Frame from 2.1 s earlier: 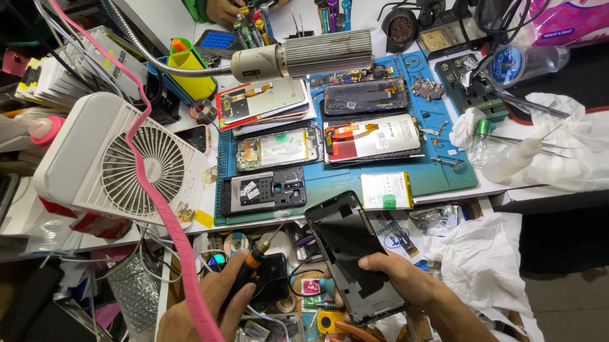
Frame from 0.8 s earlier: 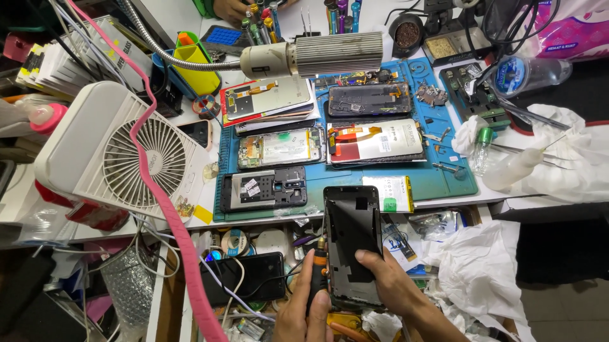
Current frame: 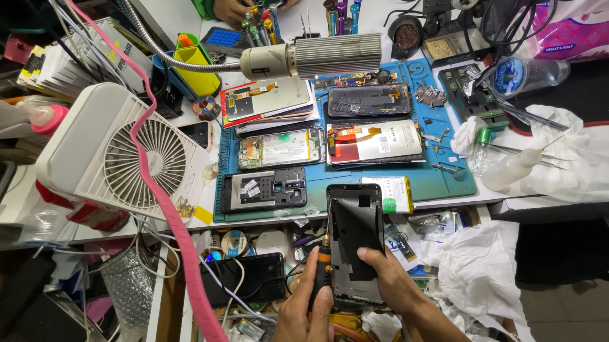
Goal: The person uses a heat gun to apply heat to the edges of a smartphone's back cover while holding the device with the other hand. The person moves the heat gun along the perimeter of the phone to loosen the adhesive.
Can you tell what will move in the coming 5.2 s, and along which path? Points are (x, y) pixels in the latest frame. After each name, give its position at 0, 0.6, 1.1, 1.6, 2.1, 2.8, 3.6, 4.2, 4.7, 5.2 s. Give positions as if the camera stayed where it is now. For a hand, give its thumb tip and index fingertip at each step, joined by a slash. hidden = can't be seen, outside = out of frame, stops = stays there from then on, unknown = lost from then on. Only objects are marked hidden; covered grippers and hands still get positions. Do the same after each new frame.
orange and black pen-shaped power tool: (323, 275) (321, 272) (322, 268) (312, 270) (325, 278) (330, 278) (331, 287) (328, 287) stops
left hand: (324, 283)/(313, 245) (325, 279)/(312, 242) (324, 275)/(313, 237) (317, 278)/(303, 240) (329, 288)/(318, 250) (334, 286)/(323, 249) (326, 283)/(326, 252) (322, 282)/(323, 251) (322, 279)/(321, 245) (322, 281)/(321, 246)
right hand: (359, 247)/(338, 245) (357, 251)/(342, 244) (358, 251)/(342, 245) (360, 247)/(328, 252) (363, 243)/(339, 249) (362, 246)/(338, 234) (364, 246)/(343, 244) (367, 242)/(344, 259) stops

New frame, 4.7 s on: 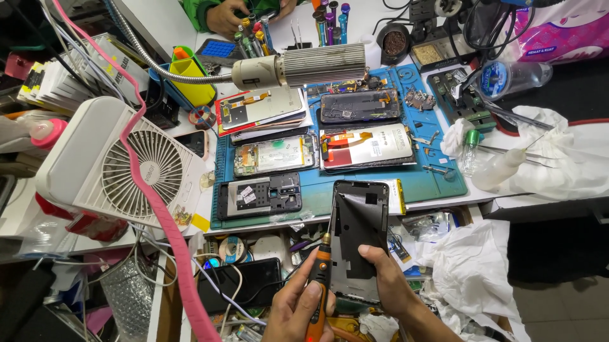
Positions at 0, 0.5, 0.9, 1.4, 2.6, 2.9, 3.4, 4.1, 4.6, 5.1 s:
left hand: (317, 281)/(317, 248) (317, 283)/(316, 248) (316, 282)/(314, 248) (316, 282)/(316, 248) (316, 280)/(315, 245) (318, 280)/(317, 245) (317, 273)/(312, 237) (318, 284)/(315, 251) (326, 290)/(319, 254) (328, 294)/(322, 256)
right hand: (361, 246)/(337, 262) (362, 246)/(337, 260) (362, 246)/(337, 263) (363, 246)/(337, 262) (360, 245)/(331, 265) (358, 246)/(332, 261) (356, 250)/(339, 239) (362, 241)/(335, 255) (362, 243)/(334, 233) (363, 242)/(334, 231)

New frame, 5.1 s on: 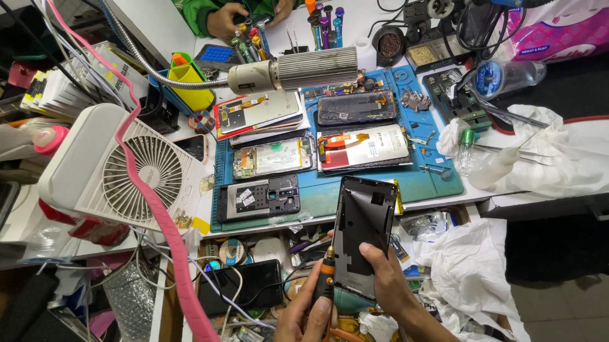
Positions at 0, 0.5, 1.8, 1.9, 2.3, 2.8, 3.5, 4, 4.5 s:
left hand: (327, 294)/(320, 257) (329, 297)/(325, 263) (327, 303)/(323, 269) (327, 303)/(324, 269) (329, 304)/(325, 271) (328, 299)/(323, 264) stops

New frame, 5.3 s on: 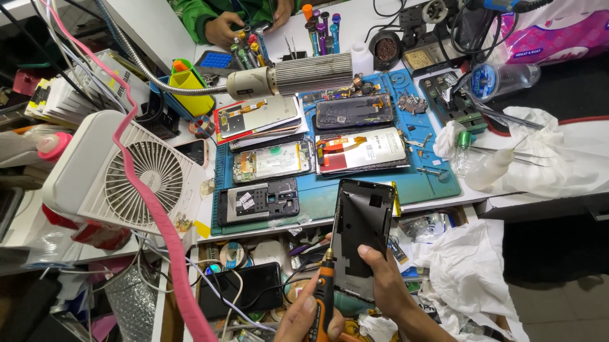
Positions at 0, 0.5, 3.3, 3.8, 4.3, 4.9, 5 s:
black smartphone frame: (362, 240) (359, 241) (379, 226) (383, 224) (367, 232) stops
orange and black pen-shaped power tool: (323, 297) (321, 297) hidden hidden hidden (317, 280) (317, 280)
right hand: (358, 245)/(330, 236) (358, 244)/(329, 236) (378, 232)/(346, 220) (382, 230)/(350, 218) (366, 235)/(336, 223) (362, 240)/(341, 225) (362, 240)/(340, 226)

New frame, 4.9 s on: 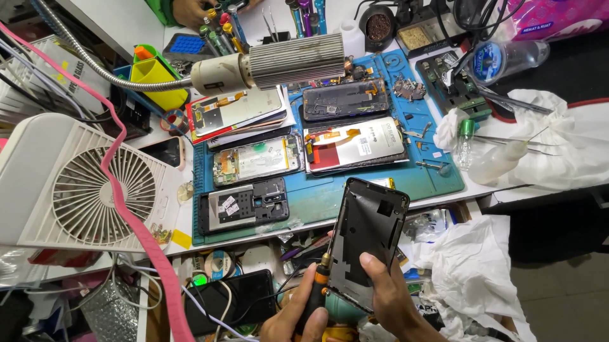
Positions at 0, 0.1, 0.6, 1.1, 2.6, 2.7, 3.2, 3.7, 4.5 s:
right hand: (363, 252)/(339, 232) (363, 252)/(338, 233) (361, 254)/(334, 234) (361, 254)/(337, 235) (358, 257)/(346, 237) (359, 257)/(347, 240) (361, 257)/(349, 238) (360, 257)/(343, 235) (359, 258)/(349, 237)

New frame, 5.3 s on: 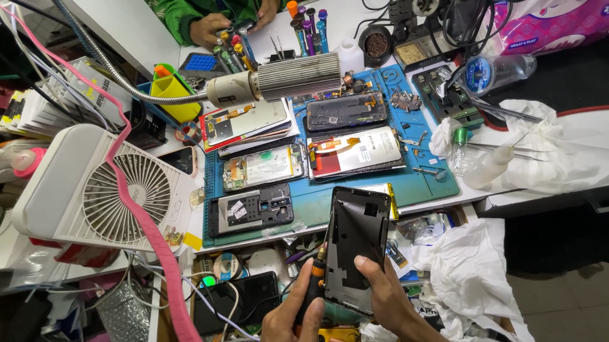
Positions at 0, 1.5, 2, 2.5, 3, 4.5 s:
black smartphone frame: (356, 250) (355, 250) (358, 248) (357, 251) (351, 262) (352, 259)
orange and black pen-shaped power tool: (313, 288) (313, 287) (315, 290) (313, 291) (273, 272) (288, 282)
left hand: (318, 296)/(309, 260) (318, 294)/(309, 258) (319, 298)/(310, 262) (318, 298)/(309, 261) (299, 267)/(287, 257) (298, 281)/(292, 257)
right hand: (359, 257)/(347, 236) (358, 255)/(341, 241) (358, 254)/(337, 238) (358, 255)/(334, 242) (353, 266)/(316, 265) (353, 265)/(321, 257)

